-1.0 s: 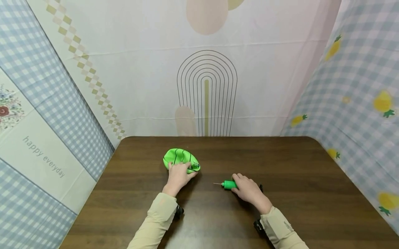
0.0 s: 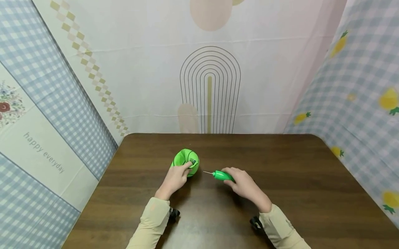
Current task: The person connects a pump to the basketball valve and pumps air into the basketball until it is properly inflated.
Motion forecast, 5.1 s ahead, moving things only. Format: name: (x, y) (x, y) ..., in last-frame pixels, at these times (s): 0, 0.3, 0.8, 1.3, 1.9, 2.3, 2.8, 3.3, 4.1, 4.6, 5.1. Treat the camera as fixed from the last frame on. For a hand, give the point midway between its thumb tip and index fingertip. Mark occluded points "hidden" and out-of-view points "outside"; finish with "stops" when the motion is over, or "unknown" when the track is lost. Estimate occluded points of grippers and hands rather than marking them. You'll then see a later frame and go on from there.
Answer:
green deflated basketball: (186, 163) (190, 165) (194, 168) stops
green hand pump with black plunger: (229, 177) (226, 173) (226, 172) (227, 169) (231, 167) (230, 165) (227, 164) (222, 162) (219, 164) (217, 165) (221, 163)
left hand: (194, 169) (196, 169) (198, 170) (199, 171) (208, 166) (208, 167) (205, 166) (205, 167) (204, 168) (203, 169) (198, 161)
right hand: (224, 177) (220, 172) (219, 171) (222, 169) (227, 166) (225, 165) (223, 165) (218, 166) (213, 168) (210, 170) (210, 163)

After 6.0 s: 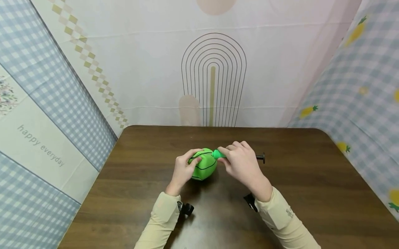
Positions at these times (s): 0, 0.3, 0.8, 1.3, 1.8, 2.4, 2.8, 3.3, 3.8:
green deflated basketball: (203, 164) (204, 165) (204, 167) (206, 169) (206, 171) (205, 173) (206, 176) (210, 173) (208, 174)
green hand pump with black plunger: (234, 156) (234, 157) (233, 155) (233, 153) (230, 157) (224, 161) (223, 163) (237, 167) (235, 164)
left hand: (205, 154) (206, 154) (208, 157) (211, 159) (212, 160) (211, 162) (211, 165) (216, 161) (217, 164)
right hand: (220, 155) (222, 157) (222, 159) (226, 159) (223, 161) (217, 165) (217, 167) (227, 170) (240, 166)

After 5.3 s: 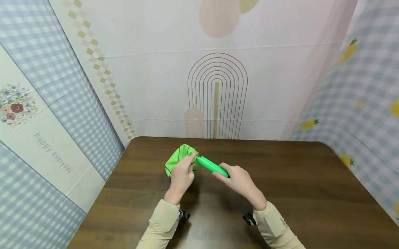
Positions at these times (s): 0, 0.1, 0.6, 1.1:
green deflated basketball: (181, 160) (181, 166) (186, 173) (184, 173)
green hand pump with black plunger: (214, 167) (214, 171) (222, 176) (217, 172)
left hand: (198, 159) (199, 163) (206, 173) (227, 168)
right hand: (218, 174) (217, 177) (227, 176) (229, 168)

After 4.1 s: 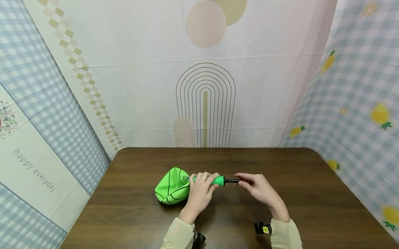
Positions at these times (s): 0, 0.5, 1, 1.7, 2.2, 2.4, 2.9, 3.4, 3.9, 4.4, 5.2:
right hand: (237, 179) (231, 179) (231, 184) (247, 178) (255, 174) (255, 174) (247, 177) (240, 179) (235, 182) (232, 184) (247, 184)

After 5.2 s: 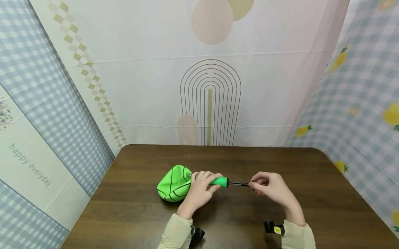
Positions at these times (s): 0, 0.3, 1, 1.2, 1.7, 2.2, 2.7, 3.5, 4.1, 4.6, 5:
right hand: (251, 184) (262, 183) (260, 182) (259, 180) (249, 180) (241, 182) (235, 182) (235, 185) (248, 184) (262, 181) (251, 178)

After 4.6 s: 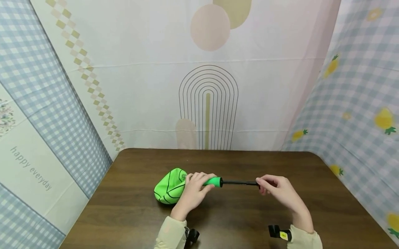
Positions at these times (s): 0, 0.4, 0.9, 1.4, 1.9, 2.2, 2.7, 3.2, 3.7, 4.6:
right hand: (259, 183) (248, 181) (239, 183) (233, 185) (231, 189) (233, 189) (242, 185) (259, 179) (256, 184) (235, 190)

